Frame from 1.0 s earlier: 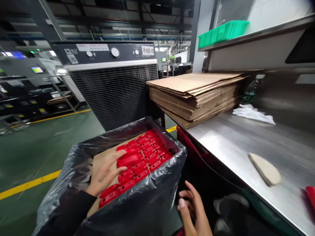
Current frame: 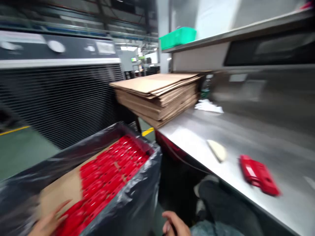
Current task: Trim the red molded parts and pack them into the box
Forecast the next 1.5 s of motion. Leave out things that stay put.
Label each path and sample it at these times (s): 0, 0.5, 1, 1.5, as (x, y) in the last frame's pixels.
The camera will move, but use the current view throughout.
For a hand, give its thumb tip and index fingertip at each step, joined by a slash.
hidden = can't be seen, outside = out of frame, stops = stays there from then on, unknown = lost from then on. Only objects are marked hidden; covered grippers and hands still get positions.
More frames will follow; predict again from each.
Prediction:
red molded plastic part: (259, 175) (259, 175) (277, 203) (247, 214)

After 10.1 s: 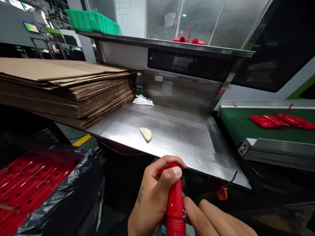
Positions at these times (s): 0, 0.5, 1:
red molded plastic part: (174, 199) (174, 195) (143, 173)
left hand: (180, 167)/(187, 171) (181, 167)/(187, 168) (148, 148)/(153, 148)

